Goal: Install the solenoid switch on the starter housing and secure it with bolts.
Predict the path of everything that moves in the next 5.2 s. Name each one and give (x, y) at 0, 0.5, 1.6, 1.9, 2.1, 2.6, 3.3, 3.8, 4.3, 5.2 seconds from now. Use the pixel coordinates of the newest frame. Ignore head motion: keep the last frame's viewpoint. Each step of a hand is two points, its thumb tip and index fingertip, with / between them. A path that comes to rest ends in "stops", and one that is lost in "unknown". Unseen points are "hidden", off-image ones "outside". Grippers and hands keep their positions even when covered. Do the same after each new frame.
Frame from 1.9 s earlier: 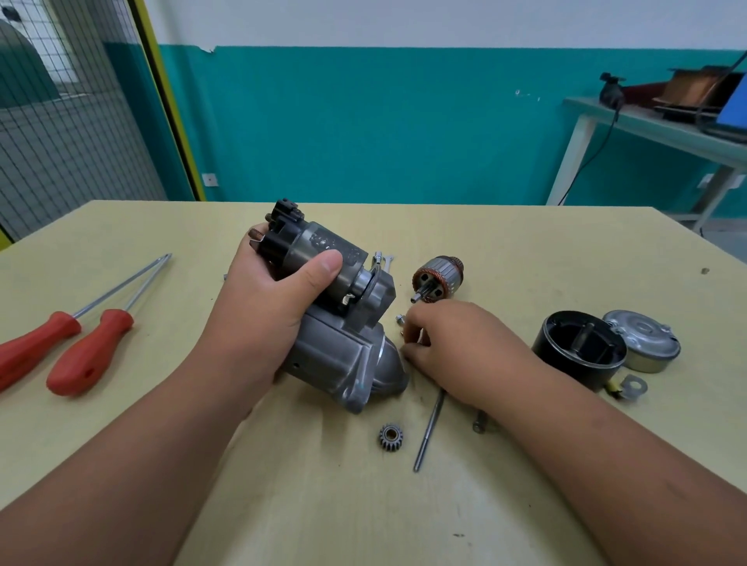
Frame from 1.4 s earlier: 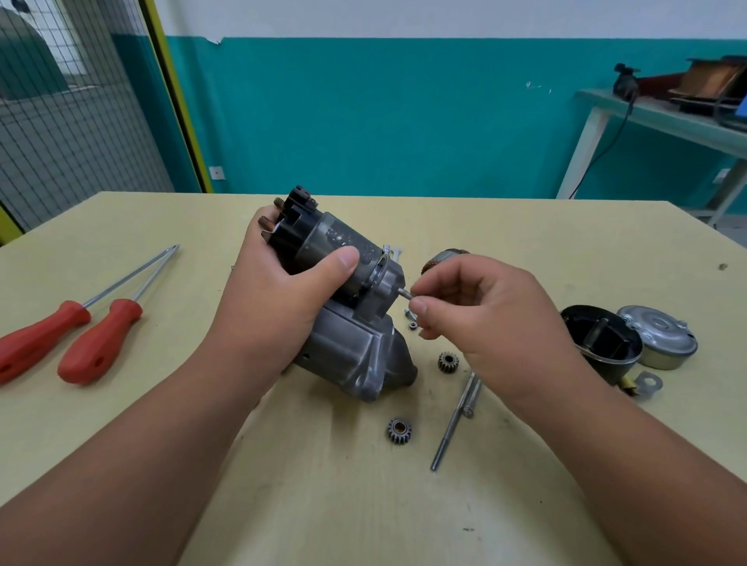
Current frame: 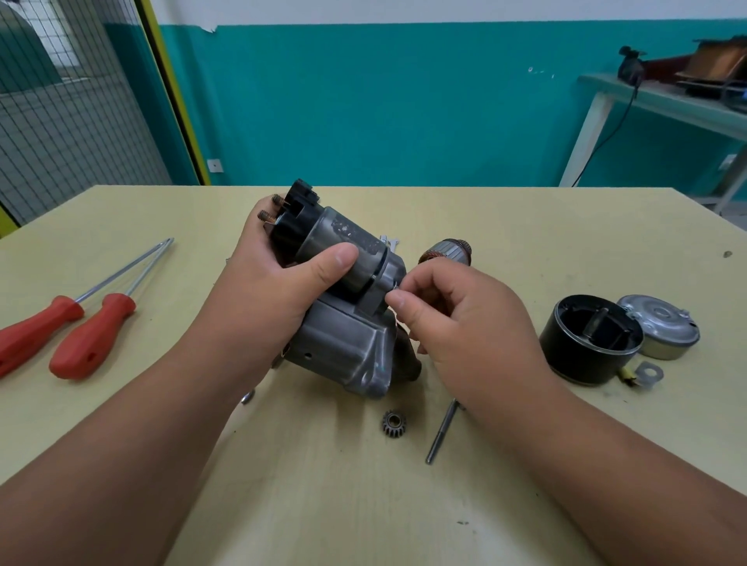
gray starter housing with solenoid switch: (343, 298) (344, 300) (342, 303) (337, 305) (335, 318) (346, 317) (377, 314) (384, 307) (217, 205) (158, 192)
short silver bolt: (394, 286) (397, 287) (397, 289) (377, 296) (366, 299) (377, 296) (408, 294) (416, 283) (241, 159) (159, 136)
left hand: (351, 246)/(323, 209) (349, 235)/(326, 231) (357, 243)/(334, 234) (330, 223)/(341, 241) (329, 232)/(358, 256) (332, 248)/(357, 266) (397, 307)/(359, 253) (402, 288)/(361, 245) (222, 170)/(184, 159) (138, 144)/(100, 151)
right hand: (392, 296)/(399, 303) (394, 297)/(410, 315) (392, 298)/(411, 316) (372, 303)/(392, 321) (362, 305)/(384, 318) (373, 308)/(387, 295) (405, 311)/(418, 272) (401, 304)/(422, 256) (432, 265)/(411, 249) (338, 280)/(330, 280)

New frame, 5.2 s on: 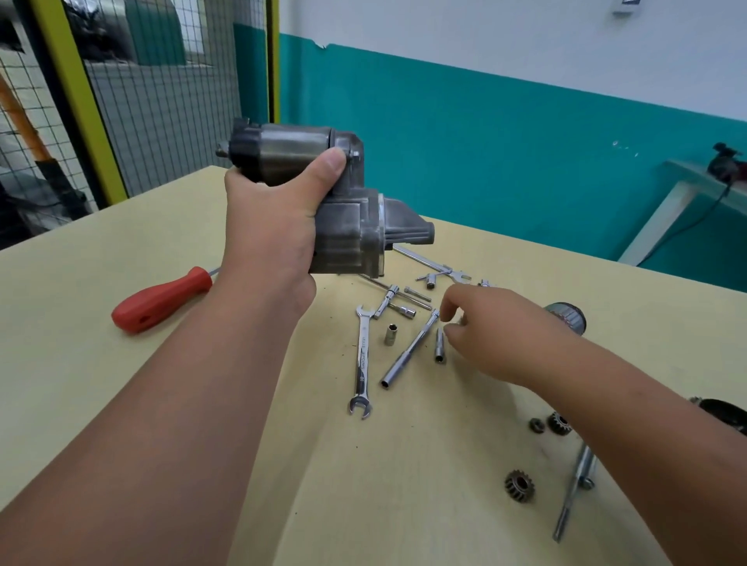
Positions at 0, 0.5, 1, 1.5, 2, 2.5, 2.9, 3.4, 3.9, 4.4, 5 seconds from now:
gray starter housing with solenoid switch: (333, 201) (378, 231) (484, 325) (351, 232) (326, 209) (316, 211) (318, 213) (322, 215) (325, 222) stops
short silver bolt: (354, 153) (402, 188) (522, 297) (376, 192) (349, 166) (338, 167) (338, 171) (342, 175) stops
short chrome extension bar: (440, 344) (486, 359) (623, 332) (530, 387) (498, 380) hidden hidden hidden hidden (470, 371) (470, 371)
left hand: (345, 159)/(291, 152) (393, 194)/(347, 187) (515, 294)/(468, 269) (370, 193)/(331, 188) (345, 165)/(287, 164) (327, 161)/(265, 166) (324, 169)/(264, 172) (330, 170)/(270, 175) stops
right hand: (450, 317)/(442, 314) (485, 360)/(491, 360) (620, 339)/(630, 338) (526, 381)/(519, 383) (499, 373)/(486, 367) (447, 293)/(426, 307) (355, 321)/(396, 322) (429, 326)/(430, 328) (445, 339)/(432, 335) (402, 279)/(401, 278) (384, 278)/(390, 289)

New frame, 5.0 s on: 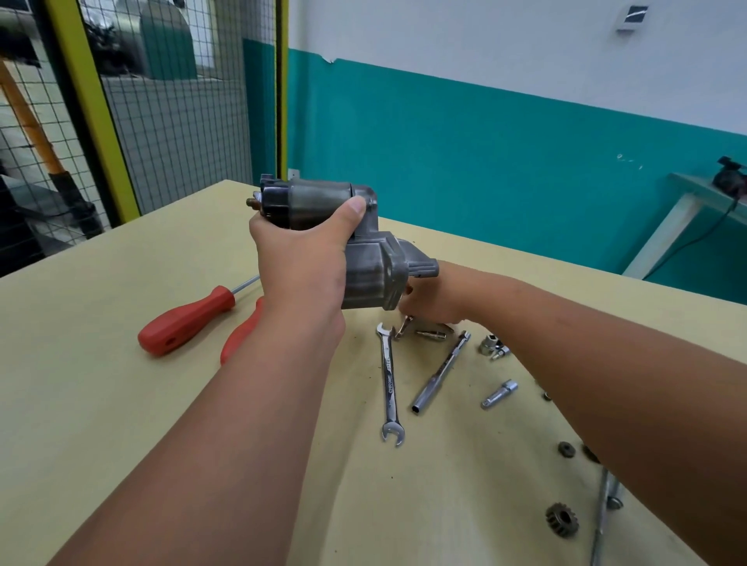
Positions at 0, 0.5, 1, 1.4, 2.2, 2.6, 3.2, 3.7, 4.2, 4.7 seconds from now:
gray starter housing with solenoid switch: (348, 242) (355, 248) (366, 264) (379, 269) (383, 269) (383, 269) (383, 265) (383, 264) (382, 267) (412, 279)
short silver bolt: (372, 202) (379, 205) (393, 226) (406, 230) (410, 231) (411, 233) (409, 228) (410, 227) (409, 230) (446, 245)
small chrome socket: hidden hidden (496, 406) (479, 439) (427, 482) (425, 482) (425, 482) (425, 482) (435, 486) (492, 460)
chrome T-handle wrench: (406, 322) (508, 438) (501, 501) (501, 501) (501, 501) (489, 460) (520, 429) (488, 478) (474, 502) (626, 459)
left hand: (362, 197)/(299, 200) (374, 202)/(316, 208) (390, 222)/(328, 222) (400, 231)/(340, 224) (404, 235)/(344, 227) (406, 236)/(345, 228) (404, 232)/(340, 226) (403, 229)/(336, 223) (402, 230)/(336, 224) (442, 244)/(381, 230)
right hand: (405, 296)/(411, 307) (478, 398)/(508, 425) (510, 401)/(495, 403) (464, 450)/(471, 445) (425, 476)/(422, 444) (445, 427)/(497, 441) (487, 357)/(494, 379) (436, 434)/(442, 426) (435, 451)/(425, 449) (559, 411)/(547, 420)

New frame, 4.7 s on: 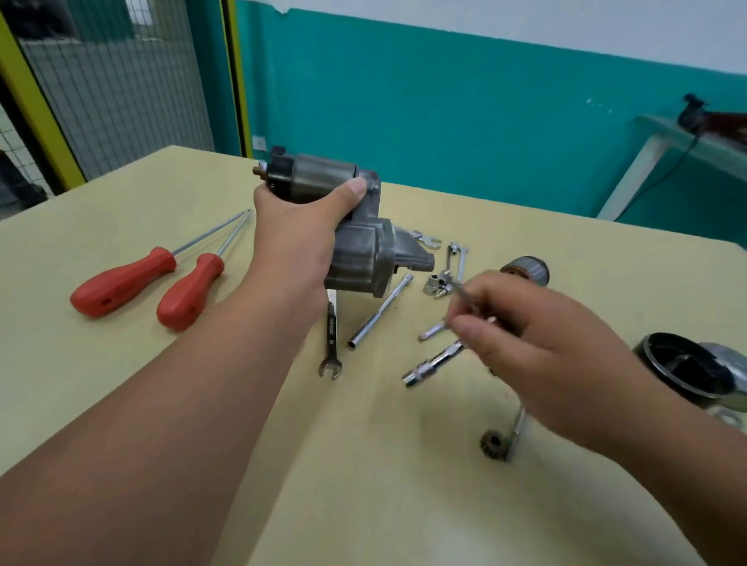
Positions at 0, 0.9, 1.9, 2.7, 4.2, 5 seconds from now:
gray starter housing with solenoid switch: (344, 222) (436, 278) (441, 281) (445, 285) (432, 290) (447, 295)
short silver bolt: (373, 184) (473, 252) hidden hidden hidden hidden
small chrome socket: (414, 377) (482, 254) (480, 259) (483, 271) (467, 272) (480, 276)
chrome T-handle wrench: (469, 333) (606, 278) (599, 276) (591, 297) (580, 297) (591, 297)
left hand: (365, 182)/(311, 175) (469, 249)/(415, 221) (462, 239)/(419, 223) (454, 236)/(420, 225) (423, 254)/(419, 238) (439, 255)/(447, 243)
right hand: (455, 318)/(451, 330) (555, 291)/(557, 265) (578, 280)/(561, 265) (579, 271)/(549, 256) (538, 297)/(517, 289) (588, 271)/(598, 242)

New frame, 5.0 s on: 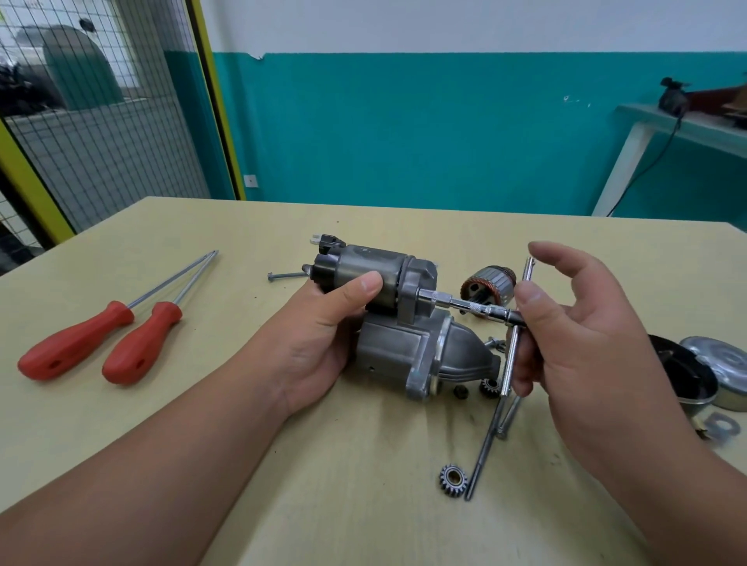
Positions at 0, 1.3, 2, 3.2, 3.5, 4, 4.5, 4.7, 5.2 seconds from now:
gray starter housing with solenoid switch: (397, 320) (400, 320) (402, 318) (407, 321) (407, 322) (408, 323) (407, 327) (409, 327) (399, 350)
small chrome socket: (427, 296) (430, 296) (434, 292) (438, 292) (442, 294) (441, 295) (440, 295) (439, 295) (424, 314)
chrome T-handle wrench: (508, 315) (514, 315) (518, 305) (520, 302) (527, 304) (526, 306) (521, 303) (523, 300) (512, 314)
left hand: (380, 280)/(394, 265) (382, 280)/(396, 265) (384, 279)/(396, 264) (387, 278)/(400, 267) (385, 279)/(397, 270) (381, 271)/(395, 268) (358, 255)/(361, 263) (360, 259)/(360, 265) (400, 333)/(389, 283)
right hand: (525, 282)/(531, 249) (529, 277)/(510, 313) (532, 339)/(482, 303) (516, 299)/(477, 282) (524, 297)/(488, 280) (516, 308)/(505, 290) (513, 308)/(501, 283) (512, 306)/(510, 284) (504, 316)/(491, 300)

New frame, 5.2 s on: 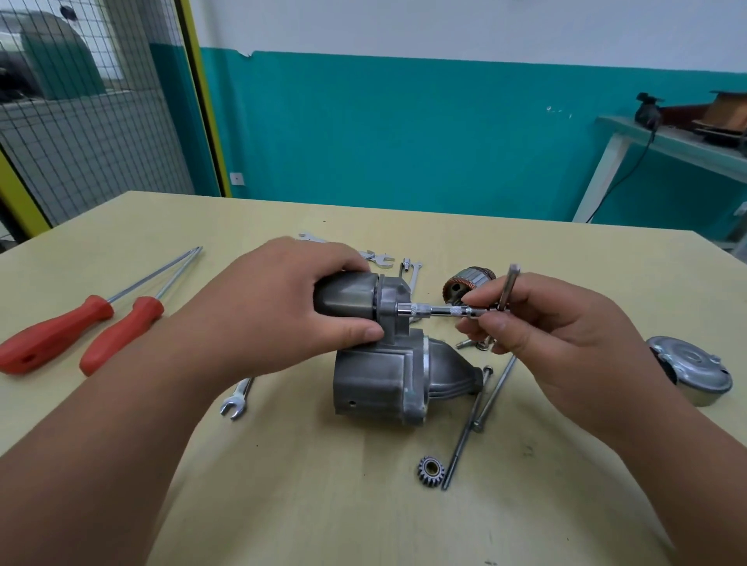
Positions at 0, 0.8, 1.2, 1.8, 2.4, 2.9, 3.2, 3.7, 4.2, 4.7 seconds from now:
gray starter housing with solenoid switch: (381, 345) (378, 358) (382, 358) (385, 358) (383, 359) (381, 357) (384, 365) (382, 364) (381, 364) (369, 402)
small chrome socket: (405, 310) (402, 319) (404, 319) (406, 320) (407, 319) (403, 319) (404, 325) (402, 324) (402, 325) (464, 279)
chrome T-handle wrench: (488, 312) (477, 313) (481, 311) (490, 315) (493, 312) (494, 309) (488, 311) (494, 312) (488, 311) (539, 296)
left hand: (382, 329)/(373, 281) (395, 344)/(392, 280) (401, 342)/(402, 273) (403, 344)/(408, 276) (399, 345)/(405, 278) (393, 332)/(386, 290) (398, 339)/(389, 300) (400, 340)/(391, 296) (396, 345)/(393, 300) (367, 384)/(400, 309)
right hand: (480, 314)/(469, 297) (482, 297)/(448, 284) (486, 286)/(473, 281) (487, 301)/(457, 295) (512, 285)/(502, 285) (475, 330)/(468, 296) (500, 306)/(462, 288) (514, 302)/(484, 298) (501, 307)/(472, 303) (526, 271)/(537, 293)

